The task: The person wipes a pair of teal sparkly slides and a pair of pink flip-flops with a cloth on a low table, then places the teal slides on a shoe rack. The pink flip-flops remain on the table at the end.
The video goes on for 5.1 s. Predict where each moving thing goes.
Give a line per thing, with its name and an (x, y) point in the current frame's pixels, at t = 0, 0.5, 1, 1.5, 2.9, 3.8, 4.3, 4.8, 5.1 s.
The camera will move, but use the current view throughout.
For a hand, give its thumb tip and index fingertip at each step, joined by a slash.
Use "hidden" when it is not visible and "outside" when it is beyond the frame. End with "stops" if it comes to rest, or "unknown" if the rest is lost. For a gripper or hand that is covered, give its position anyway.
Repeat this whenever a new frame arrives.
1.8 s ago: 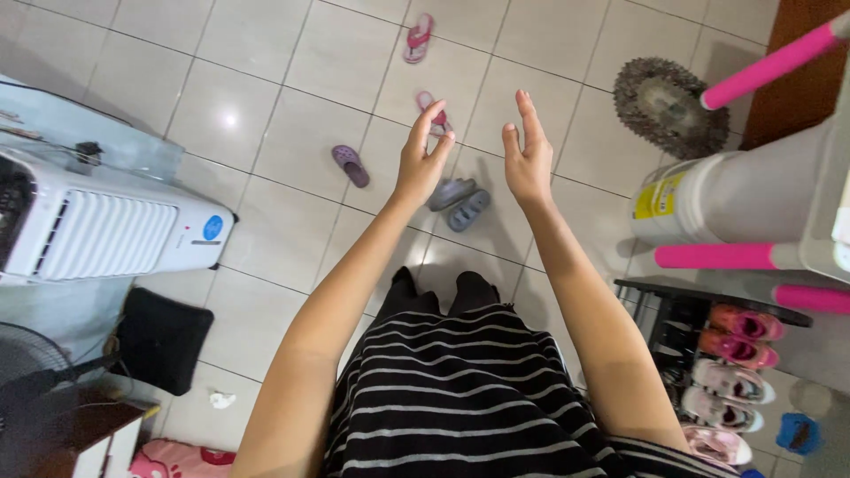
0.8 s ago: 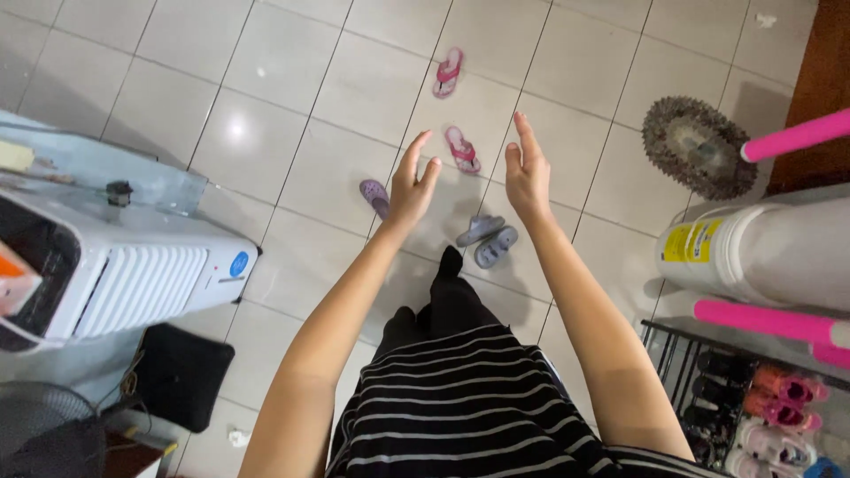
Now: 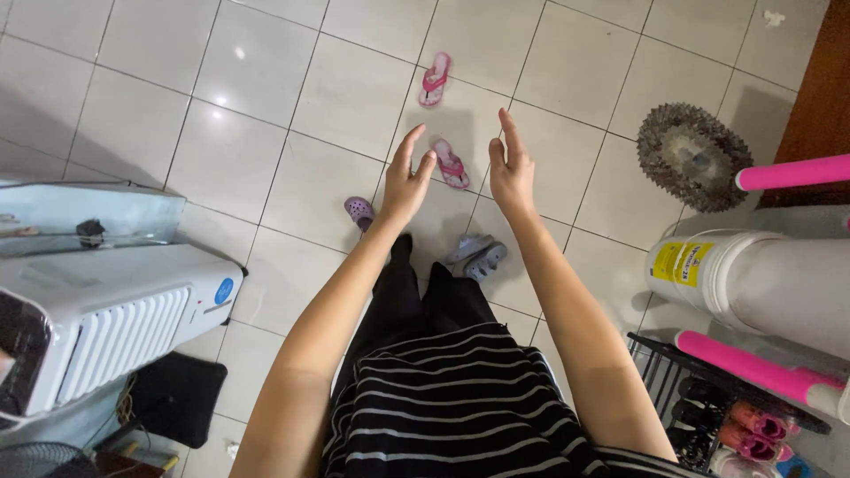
pink flip-flop: (450, 165) (450, 165) (450, 165) (450, 165) (450, 165) (450, 165) (430, 162) (409, 144) (400, 134)
left hand: (431, 153)/(423, 124) (422, 72)/(416, 49) (419, 38)/(416, 21) (424, 58)/(423, 47) (435, 139)/(434, 136) (442, 155)/(447, 146) (432, 162)/(432, 159) (409, 133)/(410, 134) (396, 125)/(396, 127)
right hand: (497, 141)/(502, 110) (483, 74)/(488, 43) (474, 41)/(485, 19) (474, 86)/(483, 71) (465, 149)/(469, 145) (457, 156)/(463, 157) (442, 145)/(440, 147) (432, 117)/(433, 122) (425, 113)/(427, 118)

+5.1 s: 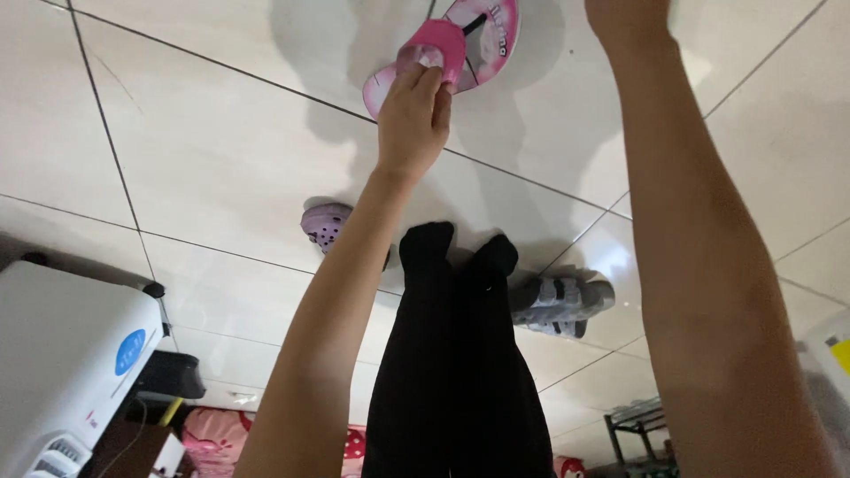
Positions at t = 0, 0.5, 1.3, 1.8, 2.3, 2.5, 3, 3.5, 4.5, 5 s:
pink flip-flop: (445, 53) (419, 65) (441, 125) (464, 170) (538, 260) (589, 358) outside hidden hidden hidden
pink flip-flop: hidden (535, 13) (570, 140) (654, 279) outside outside hidden hidden hidden hidden
left hand: (440, 87)/(440, 96) (414, 92)/(414, 109) (446, 166)/(444, 180) (474, 240)/(468, 205) (549, 366)/(551, 332) outside/(618, 460) outside unknown
right hand: (556, 1)/(562, 22) outside/(552, 11) (550, 158)/(557, 165) (593, 272)/(601, 269) (717, 465)/(738, 464) outside outside unknown

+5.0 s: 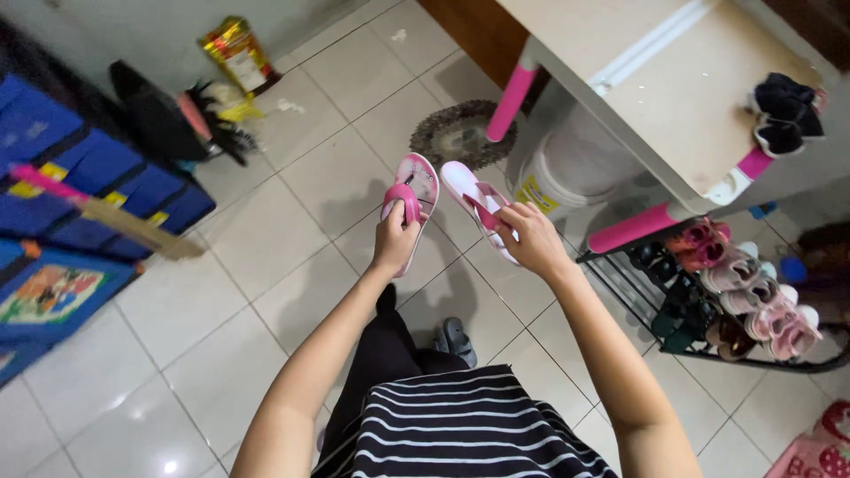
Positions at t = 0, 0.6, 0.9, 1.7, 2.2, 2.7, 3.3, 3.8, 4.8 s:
pink flip-flop: (409, 203) (468, 60) (502, 28) outside outside (734, 23) (727, 26) stops
pink flip-flop: (482, 208) (535, 129) (561, 119) (684, 91) (758, 80) (805, 66) (762, 26) (675, 32) (661, 35)
left hand: (414, 224)/(420, 210) (462, 91)/(473, 81) (495, 63)/(508, 55) (615, 13)/(627, 6) (692, 15)/(700, 12) (718, 55)/(730, 51) outside outside (710, 40)/(734, 28)
right hand: (498, 229)/(499, 225) (552, 124)/(551, 124) (581, 110)/(582, 109) (716, 64)/(713, 66) (812, 52)/(807, 50) outside outside outside (787, 38)/(821, 42)

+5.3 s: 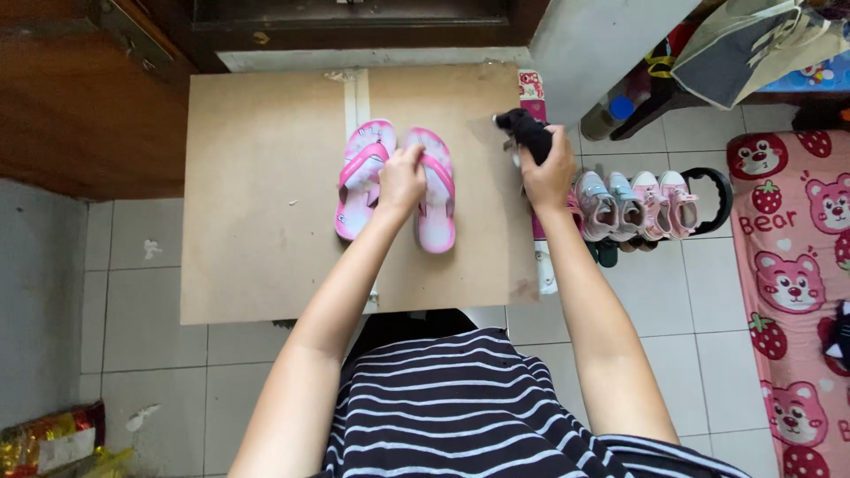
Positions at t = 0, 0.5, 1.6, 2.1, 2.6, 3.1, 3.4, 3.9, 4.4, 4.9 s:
pink flip-flop: (430, 190) (435, 163) (433, 155) (426, 146) (432, 158) (428, 152) (436, 160) (430, 149) (446, 175) (443, 178)
black cloth with white trim: (527, 137) (473, 197) (471, 198) (463, 179) (467, 201) (462, 186) (474, 209) (464, 183) (490, 214) (543, 202)
left hand: (419, 163)/(424, 150) (421, 165)/(426, 140) (421, 155)/(428, 142) (418, 160)/(426, 144) (417, 164)/(425, 145) (415, 162)/(424, 143) (417, 162)/(426, 142) (419, 162)/(427, 144) (432, 168)/(436, 139) (476, 201)/(465, 191)
right hand: (520, 146)/(544, 131) (453, 240)/(455, 207) (439, 238)/(442, 197) (418, 212)/(425, 172) (436, 236)/(439, 191) (427, 224)/(433, 181) (456, 253)/(453, 216) (418, 214)/(429, 174) (486, 236)/(485, 229) (567, 191)/(563, 191)

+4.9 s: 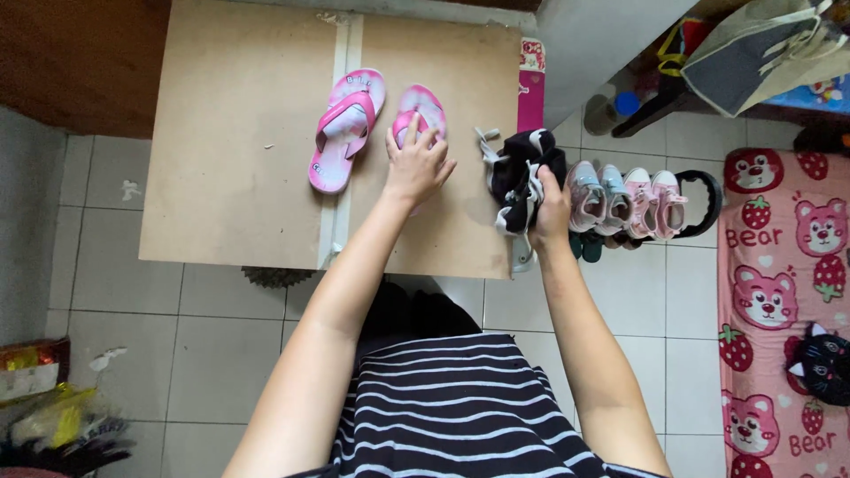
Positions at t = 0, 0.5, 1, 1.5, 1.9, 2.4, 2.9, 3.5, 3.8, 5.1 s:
pink flip-flop: (420, 133) (405, 145) (394, 162) (398, 150) (396, 166) (396, 162) (401, 149) (424, 161) (415, 192) (399, 198)
black cloth with white trim: (523, 177) (437, 169) (439, 145) (436, 162) (438, 134) (436, 136) (442, 157) (543, 158) (493, 166) (457, 166)
left hand: (453, 164)/(444, 153) (400, 158)/(392, 144) (383, 167)/(389, 135) (382, 166)/(391, 129) (383, 166)/(392, 126) (385, 166)/(388, 124) (388, 166)/(392, 128) (419, 158)/(444, 148) (424, 189)/(440, 163) (437, 205)/(416, 203)
right hand: (543, 161)/(540, 160) (403, 202)/(410, 183) (403, 149)/(416, 120) (402, 200)/(405, 176) (405, 151)/(415, 122) (403, 163)/(412, 132) (408, 206)/(410, 183) (559, 154)/(548, 161) (472, 180)/(483, 164) (446, 189)/(450, 188)

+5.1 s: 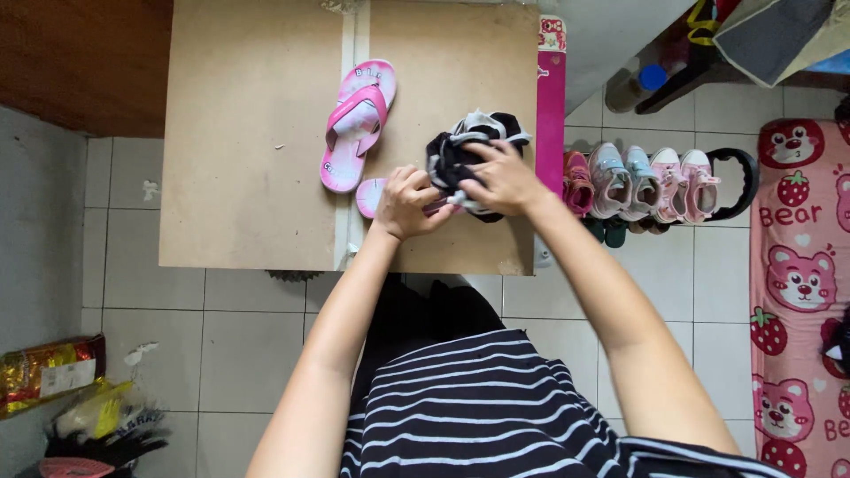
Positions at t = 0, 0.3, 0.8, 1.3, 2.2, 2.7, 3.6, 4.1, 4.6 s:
pink flip-flop: (414, 198) (413, 197) (418, 194) (418, 197) (431, 148) (435, 150) (435, 150) (436, 158) (436, 151)
black cloth with white trim: (474, 159) (476, 159) (486, 160) (477, 156) (561, 122) (481, 141) (478, 140) (468, 118) (478, 118)
left hand: (455, 204)/(432, 202) (451, 204)/(429, 204) (450, 200)/(435, 196) (451, 199)/(437, 195) (420, 135)/(409, 137) (429, 120)/(423, 121) (421, 117)/(425, 112) stops
right hand: (463, 184)/(467, 183) (462, 179)/(468, 175) (492, 190)/(487, 176) (463, 194)/(463, 171) (613, 110)/(574, 113) (448, 164)/(456, 148) (454, 189)/(450, 167) (434, 154)/(433, 125) (464, 123)/(468, 107)

